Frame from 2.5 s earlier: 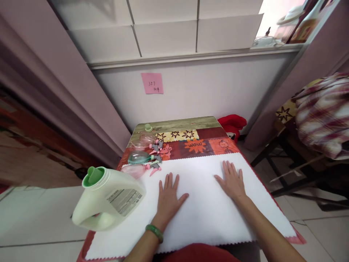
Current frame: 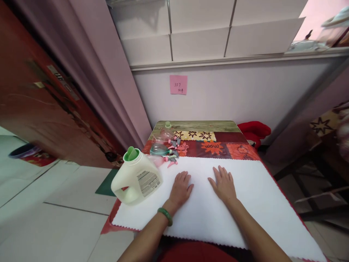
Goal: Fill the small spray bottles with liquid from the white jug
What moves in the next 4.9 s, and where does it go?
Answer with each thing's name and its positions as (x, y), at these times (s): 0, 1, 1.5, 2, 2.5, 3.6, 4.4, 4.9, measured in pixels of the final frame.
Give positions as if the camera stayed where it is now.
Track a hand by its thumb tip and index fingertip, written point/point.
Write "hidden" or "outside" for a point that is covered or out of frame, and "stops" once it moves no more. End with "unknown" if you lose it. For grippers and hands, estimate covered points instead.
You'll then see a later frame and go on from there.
pink translucent spray bottle: (156, 161) (156, 161) (156, 161) (156, 161) (157, 161) (194, 175) (198, 182) (198, 183)
grey and pink spray head with tube: (172, 160) (172, 160) (172, 160) (172, 160) (172, 158) (197, 163) (199, 162) (200, 165)
left hand: (191, 185)/(192, 177) (182, 133)/(181, 129) (190, 139)/(187, 135) (178, 171)/(174, 163) (177, 163)/(174, 158) (190, 166)/(192, 165) (207, 186)/(196, 167) (207, 186)/(198, 170)
right hand: (211, 179)/(215, 169) (209, 177)/(213, 169) (209, 177)/(214, 168) (211, 178)/(215, 170) (211, 178)/(215, 170) (199, 175)/(201, 164) (198, 170)/(200, 169) (191, 172)/(190, 169)

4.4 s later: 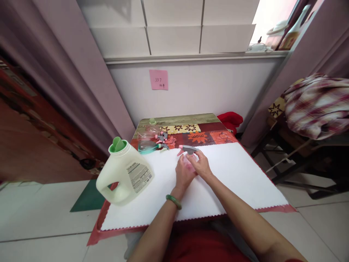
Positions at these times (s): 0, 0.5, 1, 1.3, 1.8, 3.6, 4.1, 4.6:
grey and pink spray head with tube: (188, 150) (189, 151) (192, 150) (193, 150) (195, 152) hidden (191, 150) (190, 149)
right hand: (187, 155)/(189, 155) (182, 157)/(181, 156) (186, 158)/(190, 148) (190, 156)/(193, 152) (211, 148)/(210, 147) unknown

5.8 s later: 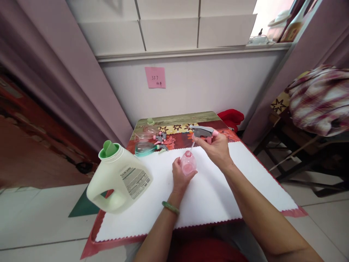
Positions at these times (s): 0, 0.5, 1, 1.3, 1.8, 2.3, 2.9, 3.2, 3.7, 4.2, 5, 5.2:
white jug with green spout: (119, 180) (119, 180) (119, 180) (119, 180) (119, 180) (119, 180) (119, 180) (119, 180) (119, 180) (119, 180) (128, 177) (137, 184)
grey and pink spray head with tube: (203, 132) (213, 126) (223, 122) (228, 119) (215, 153) (217, 155) stops
left hand: (195, 172)/(179, 158) (194, 172)/(181, 159) (194, 172)/(181, 159) (195, 171)/(181, 159) (194, 172)/(182, 158) (195, 173)/(181, 157) (194, 169)/(180, 157) (193, 170)/(179, 156) (160, 186)/(151, 178) (98, 199)/(89, 199) (119, 184)/(105, 192) (133, 185)/(117, 193)

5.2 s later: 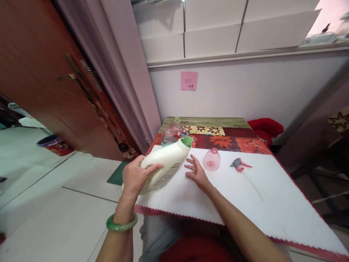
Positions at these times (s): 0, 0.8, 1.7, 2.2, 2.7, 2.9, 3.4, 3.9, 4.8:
white jug with green spout: (162, 164) (162, 168) (159, 162) (167, 159) (167, 157) (167, 156) (168, 155) stops
left hand: (160, 163)/(149, 166) (141, 174)/(133, 165) (149, 173)/(143, 164) (158, 170)/(149, 161) (161, 165)/(151, 154) (163, 164)/(151, 152) (162, 162)/(152, 150) stops
right hand: (185, 175)/(191, 155) (178, 176)/(176, 162) (185, 160)/(186, 165) (202, 157)/(200, 160) (204, 155)/(200, 159) stops

